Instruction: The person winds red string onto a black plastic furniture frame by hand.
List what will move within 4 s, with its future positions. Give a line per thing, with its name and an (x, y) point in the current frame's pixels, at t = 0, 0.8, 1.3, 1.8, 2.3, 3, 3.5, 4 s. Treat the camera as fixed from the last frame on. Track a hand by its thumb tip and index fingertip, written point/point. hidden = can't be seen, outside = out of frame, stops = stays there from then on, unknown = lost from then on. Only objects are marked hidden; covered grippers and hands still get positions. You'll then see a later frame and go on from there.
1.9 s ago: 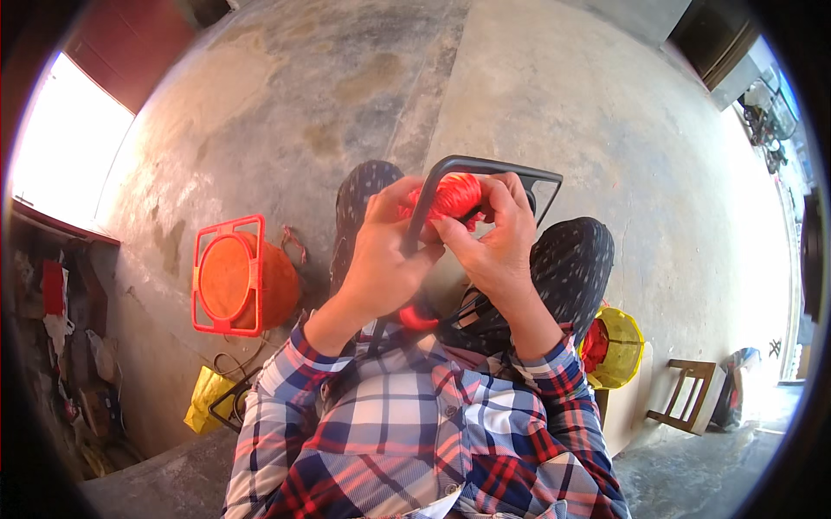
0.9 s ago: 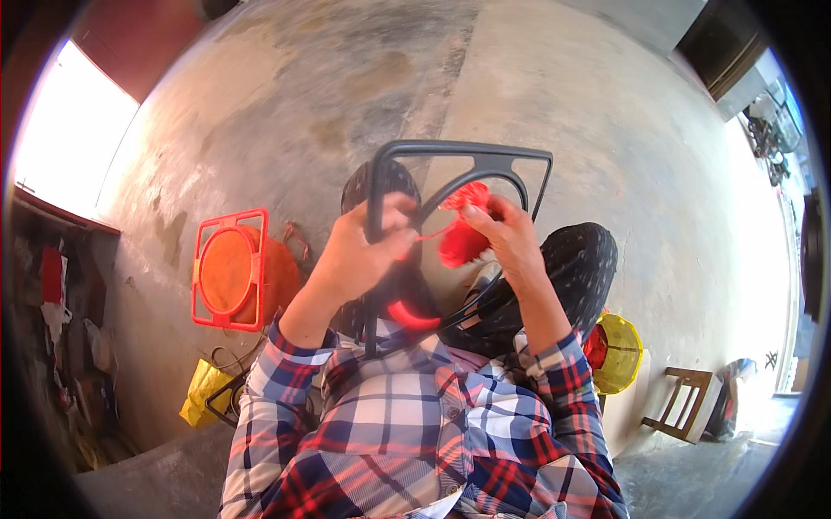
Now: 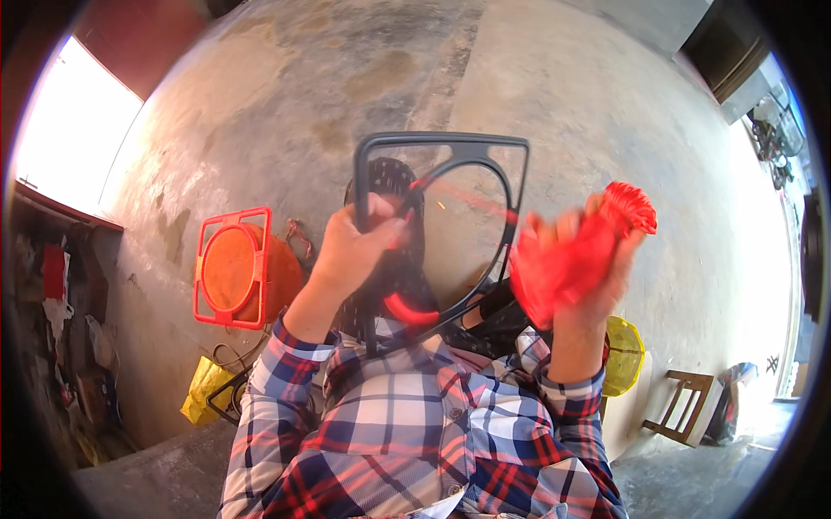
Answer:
black plastic square frame with ring: (435, 234) (451, 237) (468, 242) (452, 238) (452, 236) (467, 243) (439, 237) (469, 245)
bundle of red string: (578, 256) (496, 265) (438, 195) (556, 231) (486, 249) (477, 192) (489, 285) (438, 197)
left hand: (401, 223)/(398, 203) (409, 216)/(409, 228) (441, 228)/(437, 190) (413, 225)/(409, 213) (411, 224)/(413, 221) (436, 236)/(418, 167) (402, 210)/(406, 216) (433, 235)/(433, 208)
right hand: (635, 242)/(589, 203) (495, 235)/(485, 228) (479, 230)/(487, 198) (604, 234)/(566, 193) (495, 218)/(486, 211) (491, 217)/(506, 184) (500, 254)/(485, 232) (479, 213)/(475, 194)

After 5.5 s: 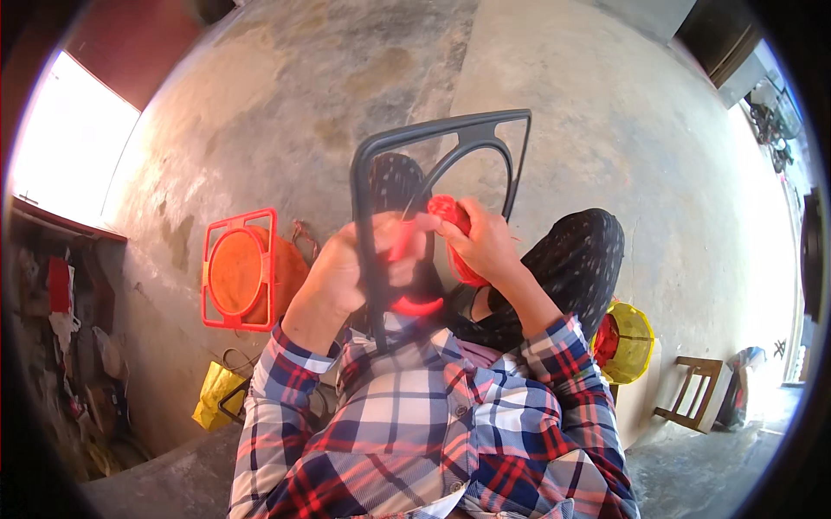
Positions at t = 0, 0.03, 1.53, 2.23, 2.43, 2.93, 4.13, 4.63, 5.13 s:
black plastic square frame with ring: (435, 218) (437, 217) (416, 219) (478, 247) (473, 252) (456, 229) (484, 236) (460, 224) (432, 216)
bundle of red string: (457, 237) (456, 234) (602, 251) (443, 210) (450, 225) (463, 189) (455, 198) (426, 212) (582, 252)
left hand: (374, 202)/(422, 228) (386, 207)/(427, 223) (337, 213)/(374, 212) (402, 205)/(463, 235) (429, 218)/(467, 241) (408, 219)/(433, 218) (411, 208)/(466, 227) (423, 231)/(443, 224) (359, 207)/(394, 204)
right hand: (444, 227)/(458, 209) (439, 221)/(454, 204) (617, 214)/(591, 215) (493, 230)/(469, 183) (517, 237)/(493, 189) (516, 218)/(521, 164) (487, 223)/(469, 185) (476, 248)/(482, 195) (615, 223)/(589, 206)

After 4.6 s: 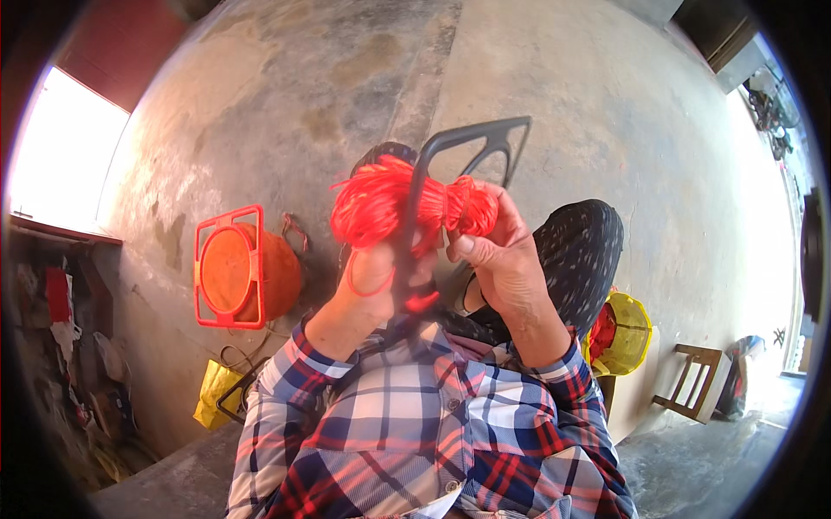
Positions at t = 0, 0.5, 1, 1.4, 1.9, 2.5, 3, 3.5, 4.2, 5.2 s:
black plastic square frame with ring: (445, 218) (417, 210) (456, 222) (462, 232) (440, 213) (443, 214) (439, 209) (438, 210) (373, 219) (401, 219)
bundle of red string: (409, 206) (575, 245) (441, 184) (425, 206) (550, 178) (455, 191) (405, 209) (537, 172) (496, 249) (347, 190)
left hand: (407, 226)/(428, 218) (341, 204)/(377, 199) (408, 205)/(450, 213) (401, 220)/(440, 227) (372, 211)/(404, 201) (404, 215)/(424, 197) (374, 227)/(412, 221) (384, 212)/(410, 209) (321, 199)/(350, 220) (342, 217)/(377, 219)
right hand: (461, 243)/(468, 187) (609, 215)/(582, 196) (457, 200)/(456, 170) (492, 230)/(488, 181) (606, 209)/(589, 165) (447, 202)/(462, 180) (468, 248)/(469, 198) (609, 188)/(581, 141) (505, 221)/(481, 204) (533, 240)/(523, 209)

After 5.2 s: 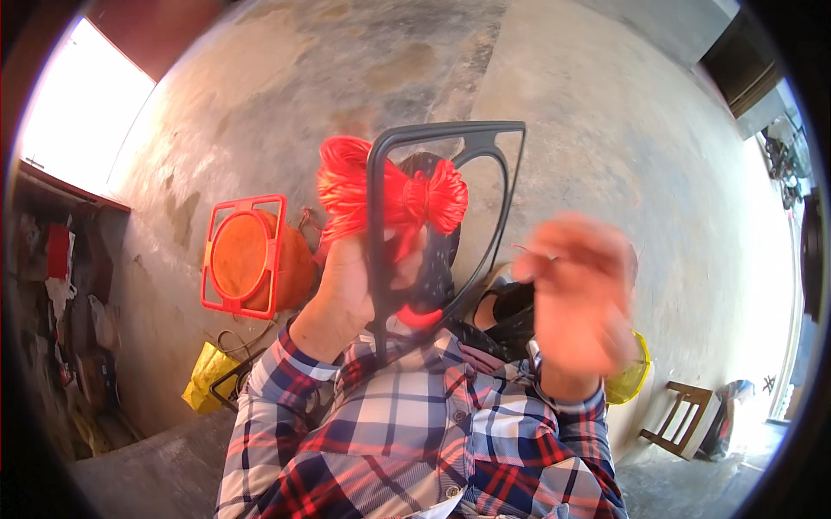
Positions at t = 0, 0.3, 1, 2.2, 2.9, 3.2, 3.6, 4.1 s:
black plastic square frame with ring: (439, 231) (457, 232) (469, 238) (492, 261) (471, 233) (461, 235) (507, 262) (473, 236)
bundle of red string: (390, 195) (416, 203) (490, 195) (459, 236) (572, 259) (498, 269) (482, 242) (445, 205)
left hand: (381, 220)/(415, 227) (407, 225)/(432, 229) (415, 230)/(451, 223) (444, 246)/(470, 260) (400, 210)/(442, 200) (397, 209)/(437, 217) (447, 219)/(501, 253) (433, 231)/(444, 224)

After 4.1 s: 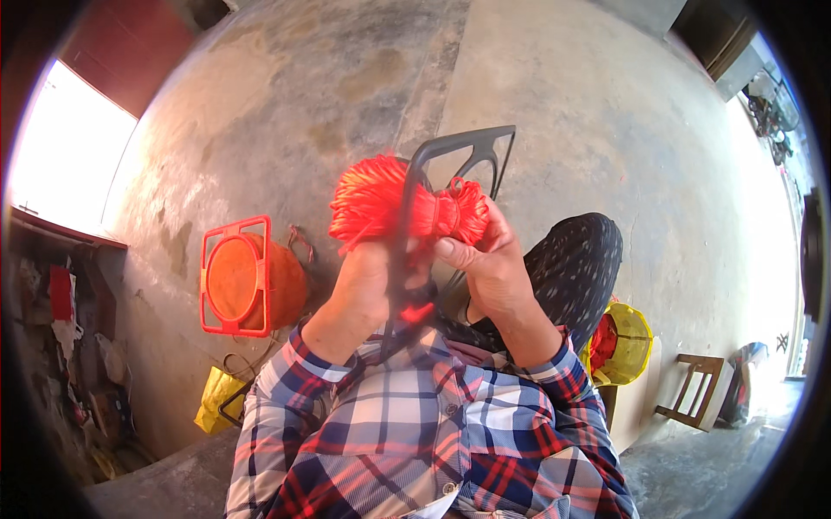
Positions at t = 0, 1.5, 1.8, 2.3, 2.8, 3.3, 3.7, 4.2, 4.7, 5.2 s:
black plastic square frame with ring: (439, 234) (456, 238) (446, 231) (384, 221) (382, 219) (402, 221) (470, 254) (442, 233) (415, 224) (434, 228)
bundle of red string: (405, 208) (420, 214) (415, 205) (532, 247) (474, 275) (477, 280) (422, 224) (409, 209) (549, 221) (448, 232)
left hand: (399, 233)/(410, 226) (394, 227)/(427, 238) (402, 233)/(420, 225) (318, 210)/(345, 206) (332, 205)/(375, 212) (359, 217)/(394, 219) (396, 226)/(462, 253) (416, 232)/(427, 228) (330, 212)/(382, 202) (398, 229)/(424, 214)
right hand: (444, 245)/(445, 191) (465, 223)/(446, 186) (466, 242)/(471, 187) (554, 219)/(535, 215) (461, 271)/(477, 257) (464, 275)/(482, 261) (457, 236)/(452, 195) (457, 258)/(464, 202) (582, 208)/(554, 185) (448, 219)/(453, 205)

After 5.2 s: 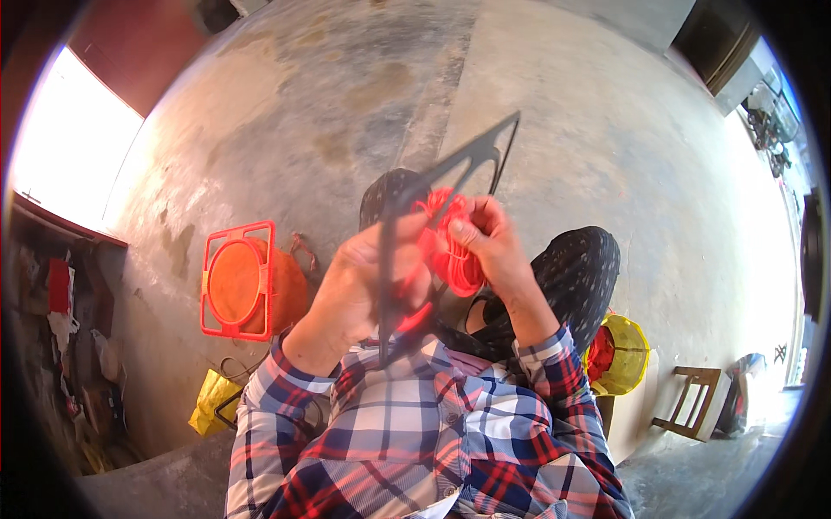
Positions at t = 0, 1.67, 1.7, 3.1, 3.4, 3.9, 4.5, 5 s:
black plastic square frame with ring: (438, 236) (432, 234) (439, 237) (441, 237) (477, 262) (433, 231) (431, 231) (489, 252)
bundle of red string: (451, 241) (438, 227) (436, 218) (469, 247) (444, 218) (408, 214) (475, 285) (446, 235)
left hand: (404, 235)/(428, 222) (389, 229)/(422, 219) (395, 233)/(429, 224) (398, 235)/(434, 237) (409, 226)/(476, 249) (412, 247)/(422, 240) (381, 229)/(408, 219) (419, 233)/(476, 237)
right hand: (451, 229)/(456, 215) (443, 242)/(454, 225) (443, 232)/(451, 213) (470, 226)/(485, 215) (478, 211)/(457, 202) (463, 272)/(459, 222) (472, 270)/(477, 247) (470, 223)/(436, 195)

